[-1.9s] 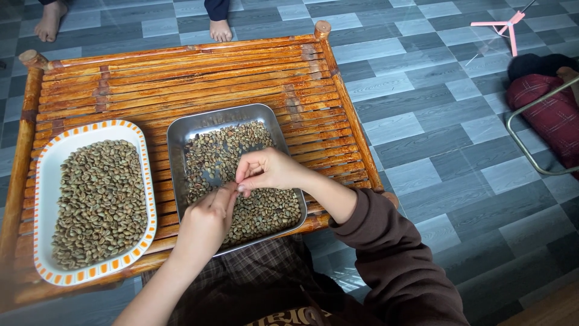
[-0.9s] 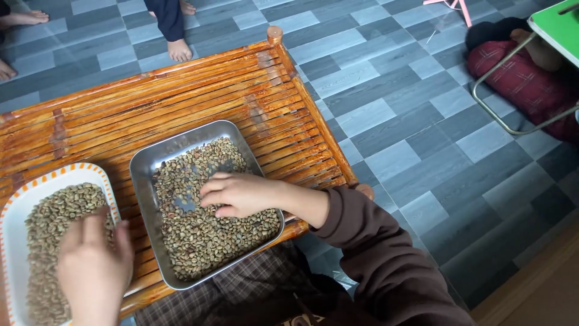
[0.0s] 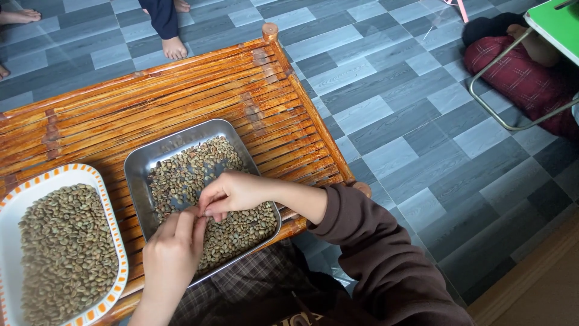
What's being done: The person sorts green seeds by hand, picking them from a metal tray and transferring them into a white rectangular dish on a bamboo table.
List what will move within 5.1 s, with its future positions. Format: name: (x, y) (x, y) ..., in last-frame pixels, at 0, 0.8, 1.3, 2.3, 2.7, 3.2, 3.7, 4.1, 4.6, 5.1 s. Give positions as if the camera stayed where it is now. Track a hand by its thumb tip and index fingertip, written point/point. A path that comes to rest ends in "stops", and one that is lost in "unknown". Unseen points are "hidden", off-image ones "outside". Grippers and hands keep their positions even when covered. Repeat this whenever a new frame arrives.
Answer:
left hand: (199, 219)/(192, 213) (202, 221)/(199, 214) (203, 224)/(202, 210) (82, 236)/(72, 227) (163, 217)/(158, 217) (218, 219)/(215, 207) (206, 215)/(202, 209) (199, 219)/(198, 212) (200, 217)/(199, 203) (215, 216)/(210, 208)
right hand: (211, 213)/(206, 215) (212, 209)/(204, 210) (213, 211)/(204, 204) (228, 187)/(234, 177) (227, 206)/(224, 208) (225, 208)/(214, 214) (221, 211)/(216, 219) (218, 204)/(208, 204) (217, 200)/(210, 200) (222, 209)/(205, 207)

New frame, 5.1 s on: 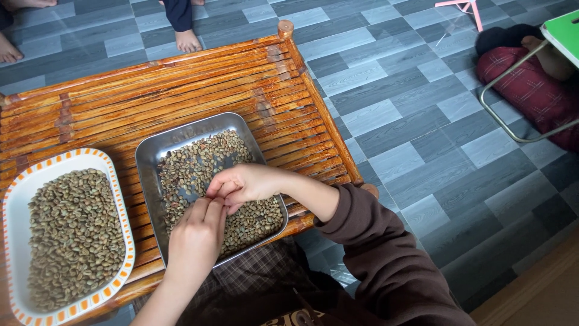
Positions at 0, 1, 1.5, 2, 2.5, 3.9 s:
left hand: (221, 210)/(217, 201) (127, 216)/(122, 211) (129, 212)/(120, 203) (224, 215)/(220, 206) (218, 214)/(213, 201) (209, 216)/(211, 204)
right hand: (228, 204)/(211, 200) (221, 184)/(202, 166) (228, 200)/(218, 201) (225, 206)/(214, 204) (228, 204)/(213, 201) (220, 204)/(217, 203)

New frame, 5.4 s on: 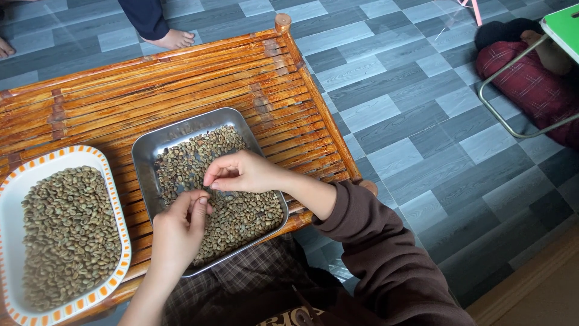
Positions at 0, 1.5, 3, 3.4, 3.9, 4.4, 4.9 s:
left hand: (204, 204)/(207, 196) (224, 216)/(221, 211) (179, 204)/(181, 204) (211, 217)/(204, 211) (211, 208)/(205, 210) (191, 198)/(199, 192) (142, 207)/(155, 206)
right hand: (216, 189)/(209, 186) (243, 217)/(230, 200) (222, 215)/(216, 209) (220, 208)/(220, 208) (226, 216)/(223, 216) (222, 199)/(214, 193) (218, 209)/(205, 204)

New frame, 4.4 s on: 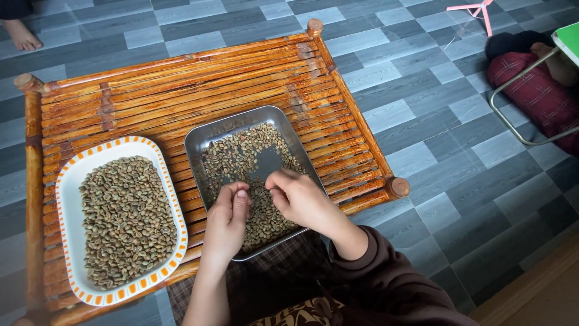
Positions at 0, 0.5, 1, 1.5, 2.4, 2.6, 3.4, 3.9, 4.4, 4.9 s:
left hand: (241, 194)/(246, 188) (199, 201)/(210, 201) (160, 207)/(153, 209) (239, 202)/(234, 193) (147, 211)/(154, 204) (156, 214)/(161, 204) (247, 206)/(249, 203) (129, 217)/(138, 207) (244, 210)/(239, 206) (243, 203)/(242, 199)
right hand: (276, 195)/(270, 189) (275, 204)/(265, 199) (277, 209)/(278, 213) (284, 204)/(281, 204) (268, 221)/(267, 219) (272, 216)/(268, 217) (288, 186)/(271, 188) (260, 223)/(257, 218) (277, 200)/(272, 202) (271, 224)/(271, 219)

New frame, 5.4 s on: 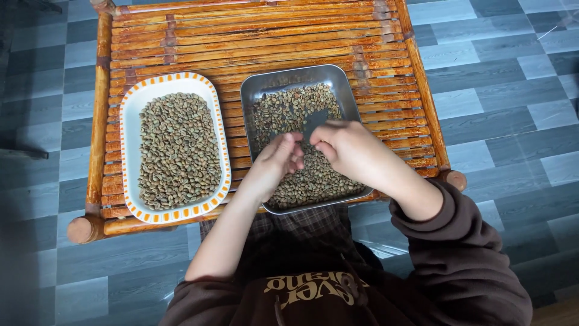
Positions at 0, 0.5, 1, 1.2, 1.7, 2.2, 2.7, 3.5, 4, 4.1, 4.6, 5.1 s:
left hand: (288, 132)/(303, 139) (191, 129)/(221, 151) (200, 143)/(199, 141) (199, 137)/(191, 133) (289, 175)/(290, 162) (298, 174)/(300, 162) (311, 164)/(312, 162) (287, 171)/(286, 161) (306, 180)/(309, 173) (305, 180)/(306, 175) (290, 157)/(291, 154) (280, 157)/(289, 156)
right hand: (319, 146)/(315, 149) (298, 180)/(286, 183) (334, 138)/(313, 131) (328, 145)/(316, 139) (305, 164)/(302, 161) (328, 165)/(329, 159) (319, 162)/(311, 160) (318, 176)/(317, 179) (325, 179)/(325, 177) (324, 181)/(323, 177) (333, 160)/(328, 163) (315, 164)/(311, 161)

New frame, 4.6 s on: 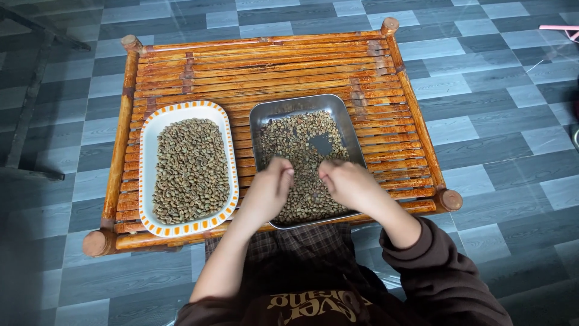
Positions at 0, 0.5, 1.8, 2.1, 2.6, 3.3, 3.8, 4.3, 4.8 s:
pinch of green seeds: hidden hidden (319, 158) (298, 175) hidden hidden hidden hidden hidden
left hand: (290, 173)/(291, 172) (281, 173)/(289, 172) (281, 158)/(286, 156) (280, 155)/(301, 156) (208, 152)/(210, 156) (301, 176)/(304, 166) (258, 140)/(256, 138) (298, 208)/(300, 199) (286, 232)/(284, 239)
right hand: (330, 178)/(325, 180) (313, 181)/(309, 179) (321, 159)/(306, 147) (312, 154)/(291, 145) (336, 152)/(323, 148) (321, 158)/(315, 159) (298, 146)/(290, 128) (301, 159)/(287, 156) (323, 164)/(313, 165)

